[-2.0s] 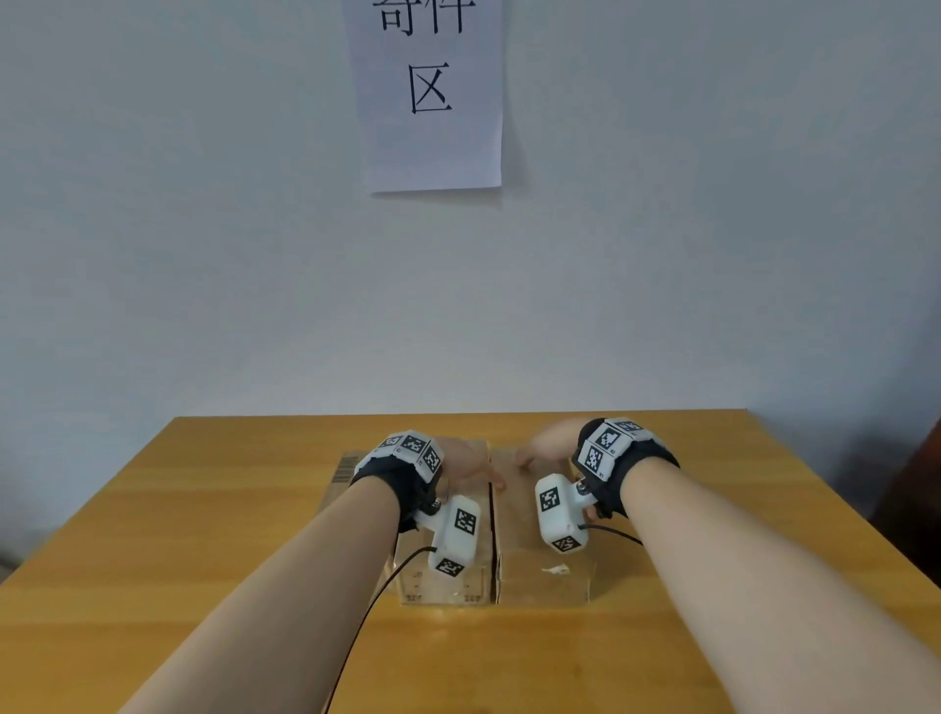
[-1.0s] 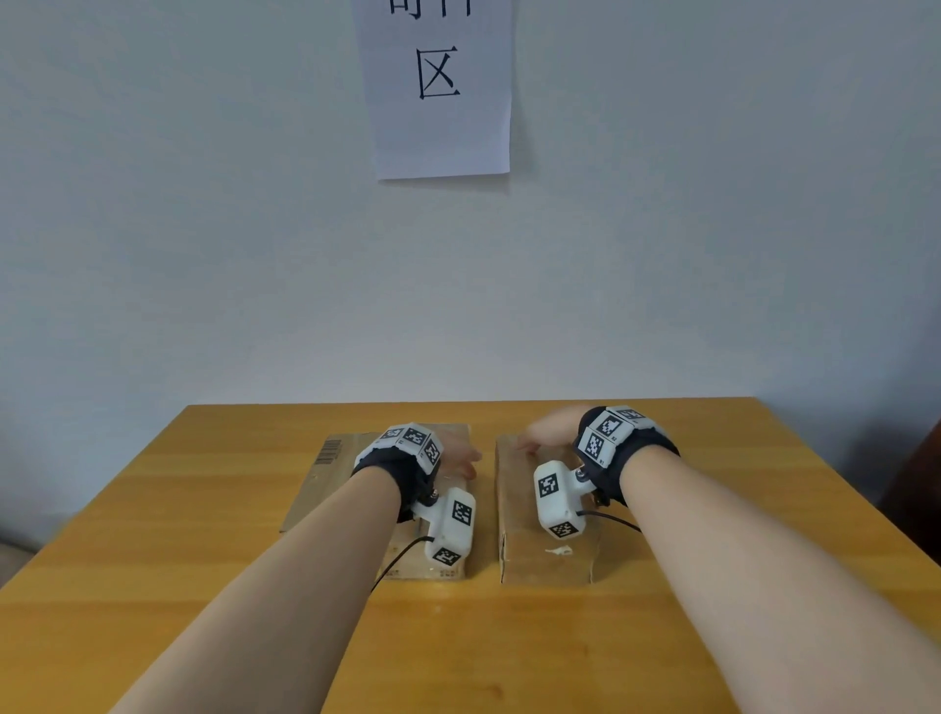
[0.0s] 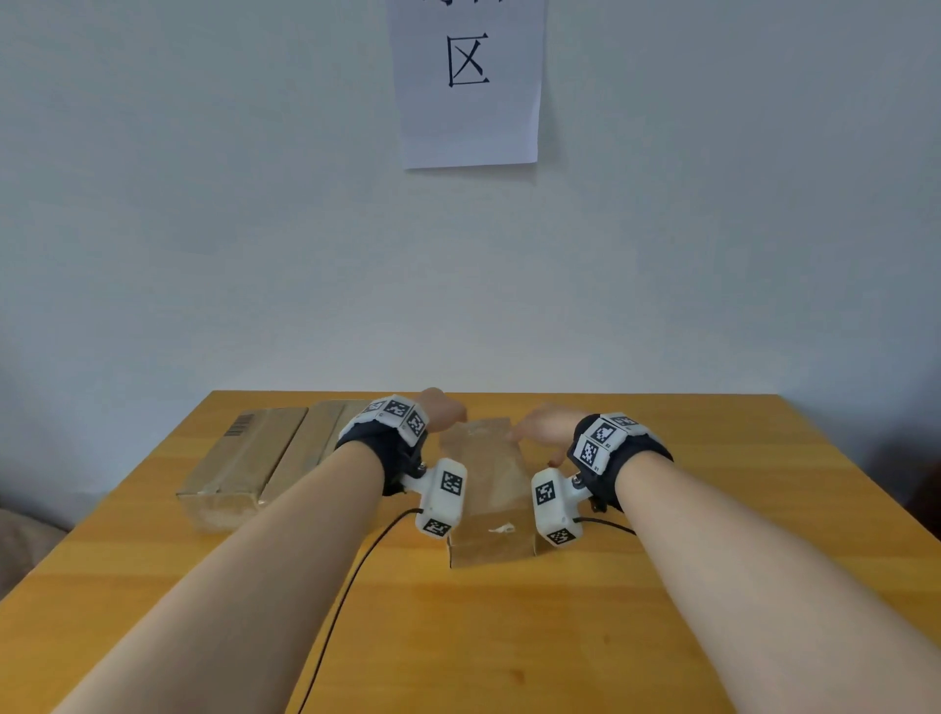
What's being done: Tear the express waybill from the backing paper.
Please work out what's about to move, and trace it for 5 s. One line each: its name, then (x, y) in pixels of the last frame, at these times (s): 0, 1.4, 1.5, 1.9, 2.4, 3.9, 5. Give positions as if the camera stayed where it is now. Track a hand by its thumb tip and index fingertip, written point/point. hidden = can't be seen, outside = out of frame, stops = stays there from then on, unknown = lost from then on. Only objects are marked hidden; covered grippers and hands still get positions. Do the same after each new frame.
plain brown cardboard box: (490, 490) (517, 521) stops
printed express waybill: hidden (637, 513) (620, 514) (602, 516) (604, 515) (521, 401) (526, 347)
left hand: (462, 413)/(445, 415) (600, 445)/(589, 447) (599, 445)/(589, 448) (589, 455)/(579, 456) (589, 504)/(583, 523) (477, 396)/(499, 399) (514, 327)/(524, 332)
right hand: (512, 440)/(529, 434) (636, 497)/(648, 514) (615, 496)/(634, 507) (616, 489)/(625, 504) (612, 494)/(632, 503) (544, 391)/(536, 395) (530, 330)/(522, 340)

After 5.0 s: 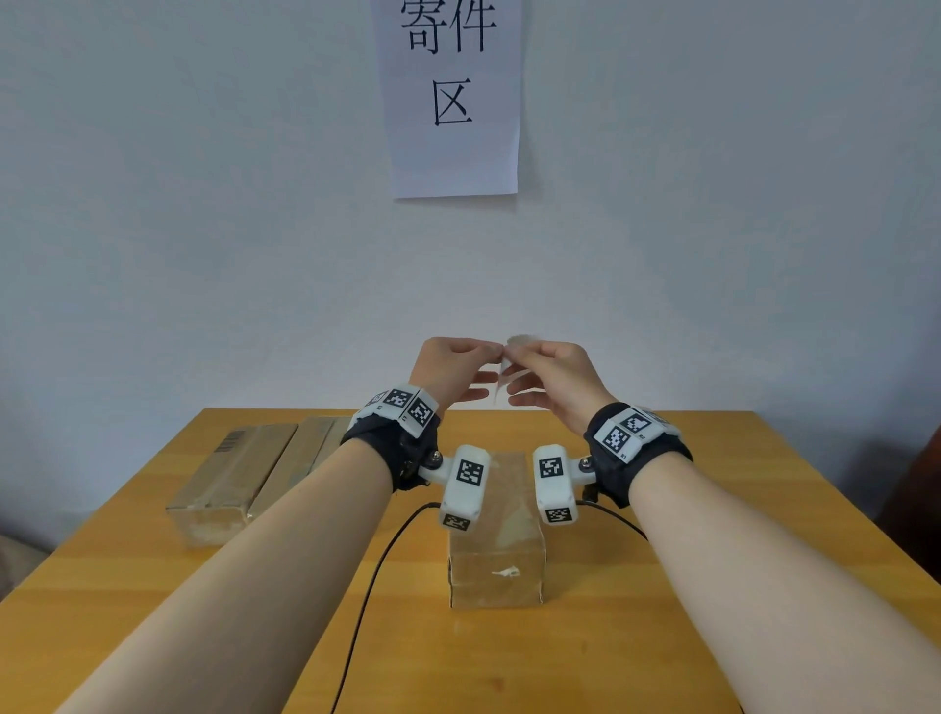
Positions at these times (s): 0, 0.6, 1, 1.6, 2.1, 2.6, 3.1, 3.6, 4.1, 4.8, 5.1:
printed express waybill: (506, 365) (501, 362) (500, 363) (499, 364) (502, 367) (502, 369) (494, 370) (494, 366) (498, 354) (491, 346) (487, 344)
white backing paper: hidden hidden hidden hidden hidden hidden (505, 349) (510, 354) (526, 345) (530, 332) (528, 334)
left hand: (494, 346)/(503, 351) (494, 341)/(501, 344) (492, 339)/(499, 343) (494, 338)/(500, 342) (501, 334)/(504, 344) (497, 342)/(500, 348) (492, 346)/(495, 357) (481, 340)/(483, 350) (472, 338)/(483, 352) (459, 341)/(470, 348) (452, 341)/(466, 348)
right hand: (509, 349)/(502, 358) (505, 341)/(498, 351) (506, 343)/(496, 352) (508, 344)/(496, 349) (510, 344)/(499, 352) (511, 348)/(501, 357) (504, 348)/(499, 354) (512, 349)/(505, 353) (523, 350)/(515, 357) (538, 347)/(526, 354) (543, 349)/(534, 355)

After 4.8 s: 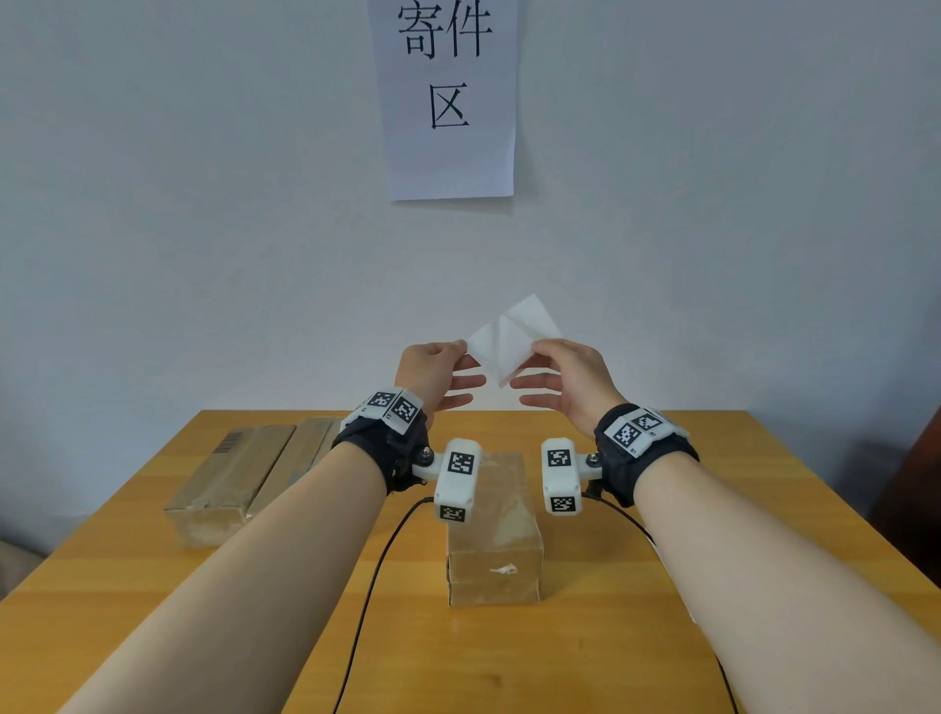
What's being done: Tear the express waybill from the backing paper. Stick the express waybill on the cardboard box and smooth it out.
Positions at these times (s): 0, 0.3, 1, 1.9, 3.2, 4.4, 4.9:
printed express waybill: (488, 346) (485, 345) (469, 340) (463, 341) (456, 326) (480, 375) (506, 403)
white backing paper: (526, 333) (524, 334) (521, 347) (537, 358) (580, 378) hidden hidden
left hand: (457, 342)/(468, 348) (450, 342)/(464, 348) (429, 347)/(444, 351) (419, 352)/(432, 348) (409, 350)/(422, 345) (446, 363)/(459, 365) (485, 373)/(494, 378)
right hand: (535, 347)/(523, 354) (540, 349)/(531, 355) (555, 348)/(548, 351) (574, 356)/(563, 357) (603, 370)/(591, 371) (542, 387)/(533, 392) (521, 372)/(512, 399)

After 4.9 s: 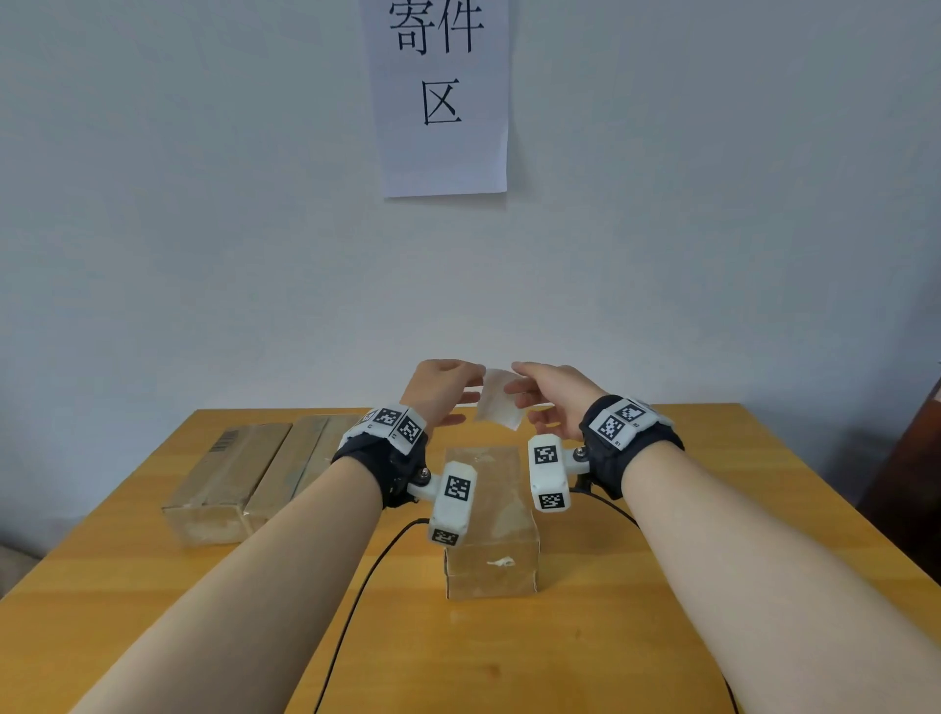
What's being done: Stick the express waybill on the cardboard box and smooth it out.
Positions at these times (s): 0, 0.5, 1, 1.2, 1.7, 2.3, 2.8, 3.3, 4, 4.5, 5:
printed express waybill: (501, 397) (507, 405) (490, 409) (485, 429) (486, 459) (488, 485) (487, 489) (487, 488) (488, 487) (486, 487) (473, 485)
left hand: (480, 368)/(489, 373) (497, 386)/(495, 385) (463, 391)/(463, 388) (462, 412)/(460, 401) (462, 450)/(458, 439) (470, 475)/(458, 477) (467, 484)/(447, 489) (469, 481)/(450, 485) (469, 475)/(449, 480) (475, 485)/(441, 474) (477, 499)/(449, 477)
right hand: (516, 367)/(507, 393) (517, 382)/(517, 386) (507, 400)/(504, 402) (502, 423)/(504, 425) (503, 461)/(506, 453) (508, 480)/(513, 458) (510, 484)/(514, 457) (510, 486)/(516, 455) (503, 464)/(515, 458) (494, 393)/(480, 411) (483, 408)/(478, 425)

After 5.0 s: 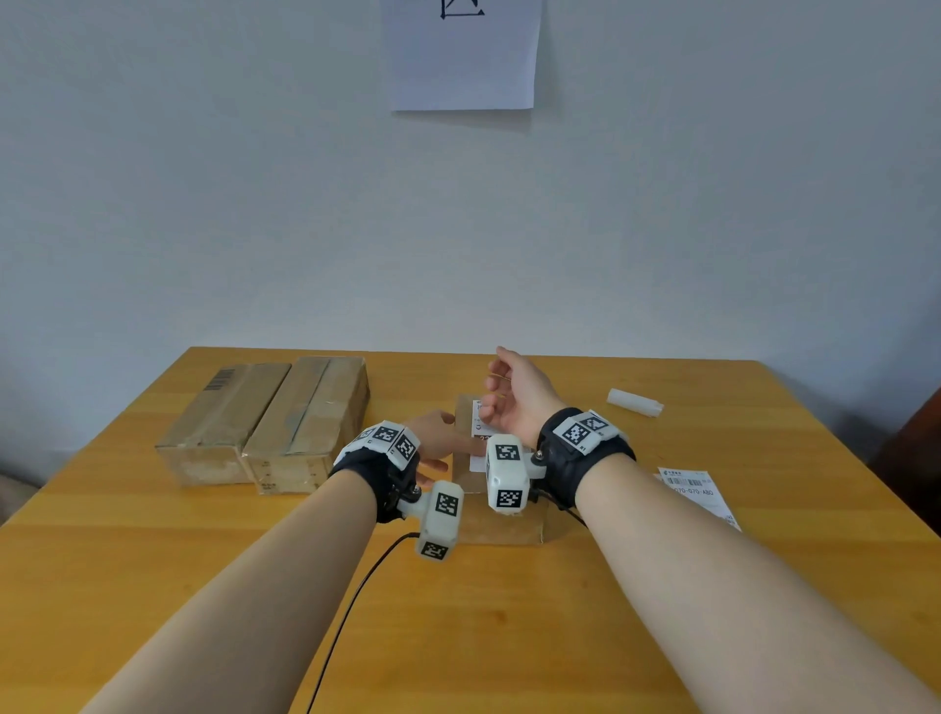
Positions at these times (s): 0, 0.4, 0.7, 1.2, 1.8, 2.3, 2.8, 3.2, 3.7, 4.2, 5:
printed express waybill: (482, 434) (497, 432) (505, 442) (499, 454) (493, 455) (497, 455) (503, 450) (506, 447) (503, 446) (489, 447) (499, 445)
left hand: (487, 449)/(456, 425) (500, 474)/(471, 422) (487, 480)/(475, 428) (480, 477)/(474, 436) (507, 476)/(483, 456) (494, 469)/(480, 454) (496, 462)/(478, 450) (491, 453)/(469, 443) (502, 449)/(470, 417) (500, 469)/(477, 425) (496, 468)/(476, 426)
right hand: (497, 354)/(491, 373) (503, 335)/(488, 351) (490, 329)/(496, 345) (475, 398)/(526, 387) (472, 410)/(525, 393) (484, 408)/(543, 391) (505, 404)/(555, 393) (515, 405)/(563, 396) (494, 403)/(551, 378) (476, 407)/(538, 389) (487, 397)/(530, 403)

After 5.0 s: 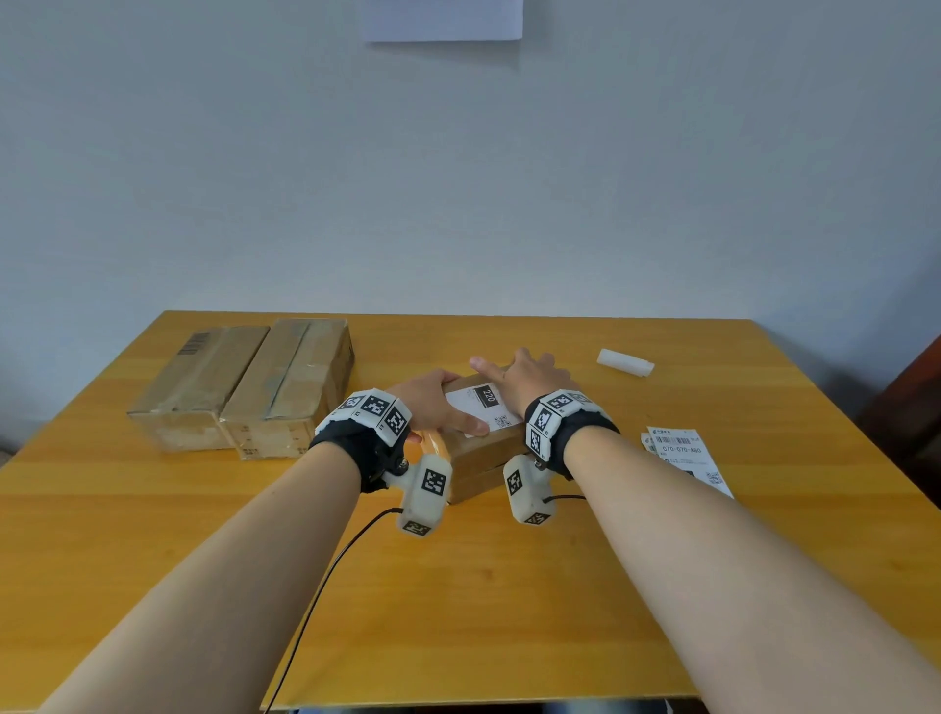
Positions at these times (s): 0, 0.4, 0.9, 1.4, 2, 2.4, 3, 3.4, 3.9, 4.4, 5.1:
plain brown cardboard box: (482, 443) (489, 438) (498, 429) (492, 429) (488, 434) (489, 434) (495, 430) (493, 425) (491, 429) stops
printed express waybill: (487, 406) (497, 406) (507, 402) (499, 404) (496, 406) (502, 408) (508, 409) (504, 401) (497, 404) stops
left hand: (483, 429)/(463, 387) (485, 428)/(465, 384) (475, 418)/(438, 374) (466, 405)/(435, 361) (478, 415)/(445, 366) (477, 417)/(446, 367) (476, 413)/(445, 371) (467, 388)/(427, 374) (475, 398)/(446, 363) stops
right hand: (474, 358)/(518, 364) (497, 358)/(534, 368) (524, 357)/(556, 378) (485, 368)/(543, 367) (476, 375)/(536, 380) (492, 376)/(527, 407) (517, 368)/(552, 398) (528, 360)/(555, 399) (480, 358)/(519, 402) (468, 378)/(522, 383) (490, 361)/(525, 399)

